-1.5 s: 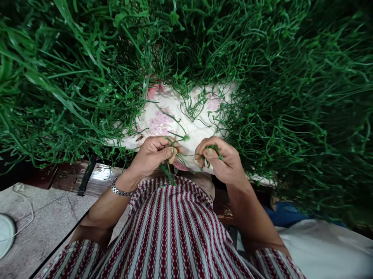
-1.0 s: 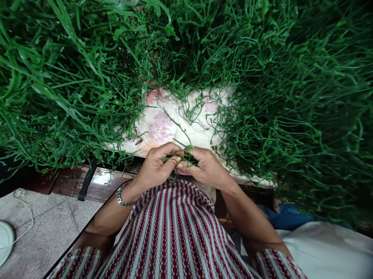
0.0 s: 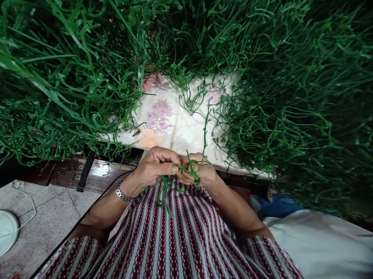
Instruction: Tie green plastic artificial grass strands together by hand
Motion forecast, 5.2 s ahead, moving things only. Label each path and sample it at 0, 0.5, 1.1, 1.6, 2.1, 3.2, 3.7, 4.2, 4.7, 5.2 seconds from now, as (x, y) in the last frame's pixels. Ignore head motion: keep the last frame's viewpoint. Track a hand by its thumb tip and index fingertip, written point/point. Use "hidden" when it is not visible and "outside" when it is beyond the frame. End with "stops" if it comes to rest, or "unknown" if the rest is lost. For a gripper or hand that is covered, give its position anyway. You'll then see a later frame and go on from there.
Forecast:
green plastic grass sprig: (183, 170) (183, 161) (182, 165) (183, 142) (185, 141) (191, 148) (200, 148) (189, 144) (197, 135) (208, 141)
left hand: (181, 168)/(178, 173) (180, 161)/(179, 165) (178, 165)/(164, 171) (179, 147)/(165, 153) (182, 140)/(170, 148) (190, 142)/(178, 156) unknown
right hand: (190, 167)/(188, 173) (194, 159)/(188, 168) (182, 167)/(186, 169) (200, 130)/(195, 139) (184, 144)/(187, 147) (194, 150)/(195, 158) (228, 139)/(212, 148) (266, 126)/(286, 106) (324, 144)/(346, 104) (222, 145)/(213, 147)

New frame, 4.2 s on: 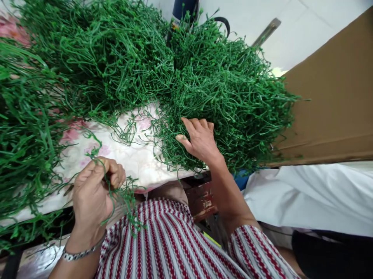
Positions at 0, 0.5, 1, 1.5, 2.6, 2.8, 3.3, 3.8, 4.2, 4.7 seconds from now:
green plastic grass sprig: (111, 180) (110, 170) (128, 169) (128, 176) (124, 191) (123, 198) (124, 197) (118, 193) (119, 195) (120, 195)
left hand: (105, 160)/(114, 173) (105, 150)/(112, 160) (132, 166)/(129, 164) (133, 174)/(128, 183) (125, 183)/(131, 181) (126, 188)/(131, 177) (130, 192)/(135, 182) (119, 186)/(125, 182) (113, 178)/(117, 191) (119, 183)/(119, 197)
right hand: (177, 136)/(183, 119) (197, 141)/(195, 116) (142, 166)/(140, 170) (129, 186)/(134, 178) (131, 180)/(125, 175) (122, 194)/(125, 188) (129, 194)/(130, 192) (129, 192)/(128, 188) (126, 193)/(132, 198) (136, 191)/(131, 202)

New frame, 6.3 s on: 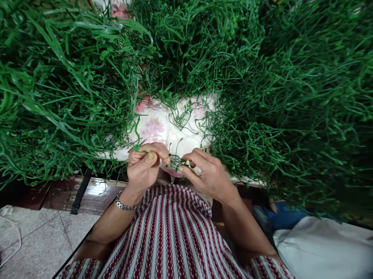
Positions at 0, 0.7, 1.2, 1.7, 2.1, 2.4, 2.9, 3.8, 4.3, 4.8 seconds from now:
green plastic grass sprig: (169, 161) (177, 156) (175, 160) (177, 163) (177, 164) (178, 165) (175, 176) (178, 161) (180, 167) (178, 159)
left hand: (157, 152)/(165, 152) (171, 155)/(180, 155) (173, 161)/(175, 161) (176, 164)/(179, 162) (177, 166)/(177, 168) (176, 167)/(181, 166) (174, 172)/(170, 180) (175, 163)/(179, 163) (168, 173)/(169, 183) (175, 158)/(177, 160)
right hand: (183, 166)/(182, 160) (180, 159)/(181, 155) (182, 162)/(178, 155) (180, 164)/(177, 160) (180, 165)/(179, 165) (180, 167)/(182, 168) (182, 177)/(185, 182) (180, 163)/(179, 164) (187, 171)/(187, 175) (179, 162)/(175, 154)

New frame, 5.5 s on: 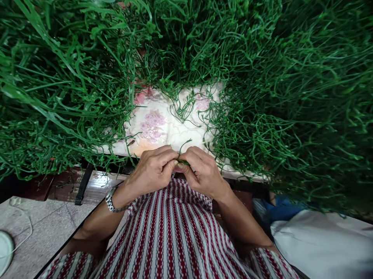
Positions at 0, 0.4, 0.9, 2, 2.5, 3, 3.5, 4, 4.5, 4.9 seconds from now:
green plastic grass sprig: (180, 160) (180, 161) (177, 152) (187, 152) (185, 157) (184, 147) (180, 149) (177, 146) (180, 148) (178, 156)
left hand: (174, 159)/(177, 164) (174, 159)/(175, 166) (177, 150)/(181, 151) (182, 151)/(189, 153) (185, 155)/(185, 163) (183, 144)/(183, 144) (180, 142)/(177, 143) (177, 139)/(175, 141) (176, 145)/(178, 144) (174, 147)/(173, 151)

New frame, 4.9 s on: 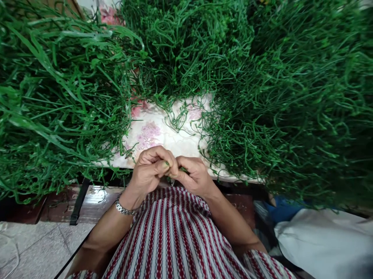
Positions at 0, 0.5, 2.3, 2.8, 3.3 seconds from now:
green plastic grass sprig: (174, 167) (168, 155) hidden hidden hidden
right hand: (169, 172)/(173, 175) (257, 143)/(258, 138) (196, 158)/(187, 151) (187, 133)/(183, 131) (182, 128)/(174, 122)

